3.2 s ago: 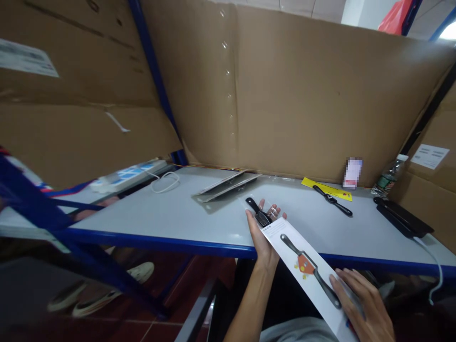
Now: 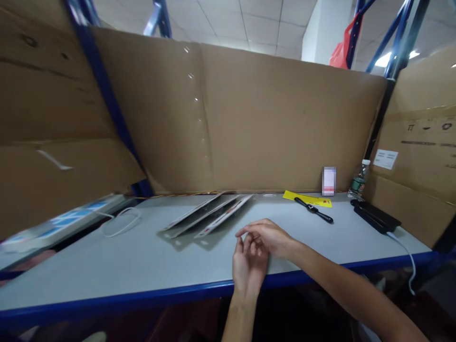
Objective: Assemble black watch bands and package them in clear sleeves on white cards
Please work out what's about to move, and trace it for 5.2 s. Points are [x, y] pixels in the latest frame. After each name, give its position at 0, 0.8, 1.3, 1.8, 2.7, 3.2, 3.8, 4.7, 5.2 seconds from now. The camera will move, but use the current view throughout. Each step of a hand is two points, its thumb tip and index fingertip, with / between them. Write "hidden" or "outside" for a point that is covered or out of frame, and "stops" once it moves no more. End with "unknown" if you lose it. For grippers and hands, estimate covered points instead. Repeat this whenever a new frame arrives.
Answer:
clear plastic blister sleeve: hidden [268, 196] [275, 189] [256, 235] [266, 246] [260, 257] [266, 252] [269, 256] [271, 257]
black two-handled tool: [313, 209] [313, 209] [313, 209] [313, 209] [312, 209] [257, 231] [266, 230] [291, 210] [274, 237]
right hand: [244, 228]/[236, 238] [275, 197]/[274, 196] [285, 188]/[280, 188] [259, 275]/[259, 274] [321, 217]/[320, 218] [279, 254]/[260, 242] [272, 241]/[266, 237] [312, 188]/[313, 188] [278, 205]/[279, 204]

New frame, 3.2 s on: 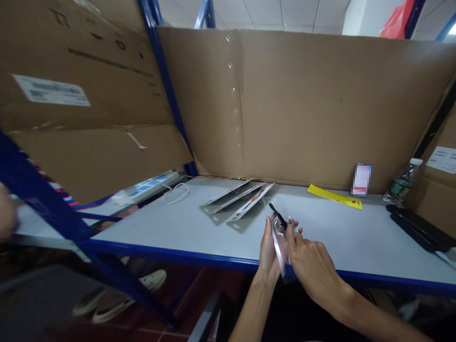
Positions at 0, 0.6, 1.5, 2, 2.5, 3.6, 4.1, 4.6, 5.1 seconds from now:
clear plastic blister sleeve: [282, 246] [288, 242] [291, 248] [293, 248] [292, 243] [286, 242] stops
black two-handled tool: [282, 221] [293, 224] [320, 207] [299, 231] [309, 200] [282, 230] stops
white and yellow backing card: [335, 197] [335, 197] [335, 197] [335, 197] [335, 197] [335, 197] [335, 197] [352, 210] [418, 255]
left hand: [271, 215]/[281, 211] [276, 214]/[287, 214] [285, 214]/[300, 214] [287, 214]/[301, 214] [278, 213]/[291, 211] [274, 219]/[287, 216] stops
right hand: [301, 247]/[284, 232] [297, 235]/[291, 229] [346, 186]/[346, 186] [305, 199]/[305, 199] [328, 189]/[335, 193] [348, 206]/[348, 206] [363, 223]/[359, 218] [363, 243]/[362, 235] [419, 299]/[396, 265]

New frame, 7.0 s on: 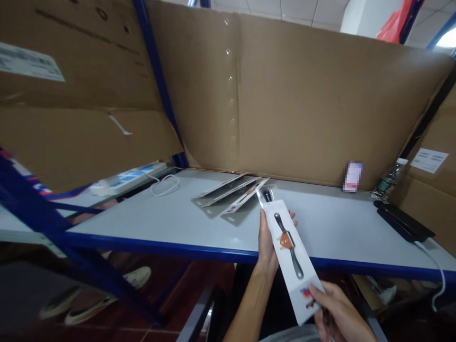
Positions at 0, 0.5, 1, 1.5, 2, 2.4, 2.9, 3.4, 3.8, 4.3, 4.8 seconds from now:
white and yellow backing card: [292, 258] [280, 232] [276, 233] [275, 231] [271, 234] stops
left hand: [265, 209]/[285, 209] [264, 215]/[284, 213] [262, 214]/[279, 210] [261, 215]/[281, 212] [260, 216]/[277, 213] [260, 216]/[278, 212] [260, 216]/[280, 213] [261, 216]/[280, 211] [260, 216]/[278, 211] stops
right hand: [311, 282]/[303, 297] [292, 249]/[296, 225] [308, 224]/[304, 222] [358, 184]/[354, 182] unknown

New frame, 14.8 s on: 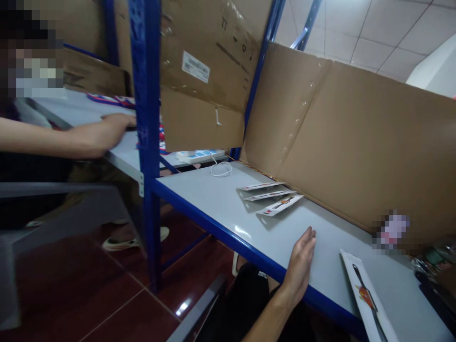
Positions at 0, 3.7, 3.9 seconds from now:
white and yellow backing card: [367, 297] [325, 226] [324, 240]
left hand: [316, 238]/[313, 227] [310, 224]/[307, 222] [310, 232]/[311, 228]

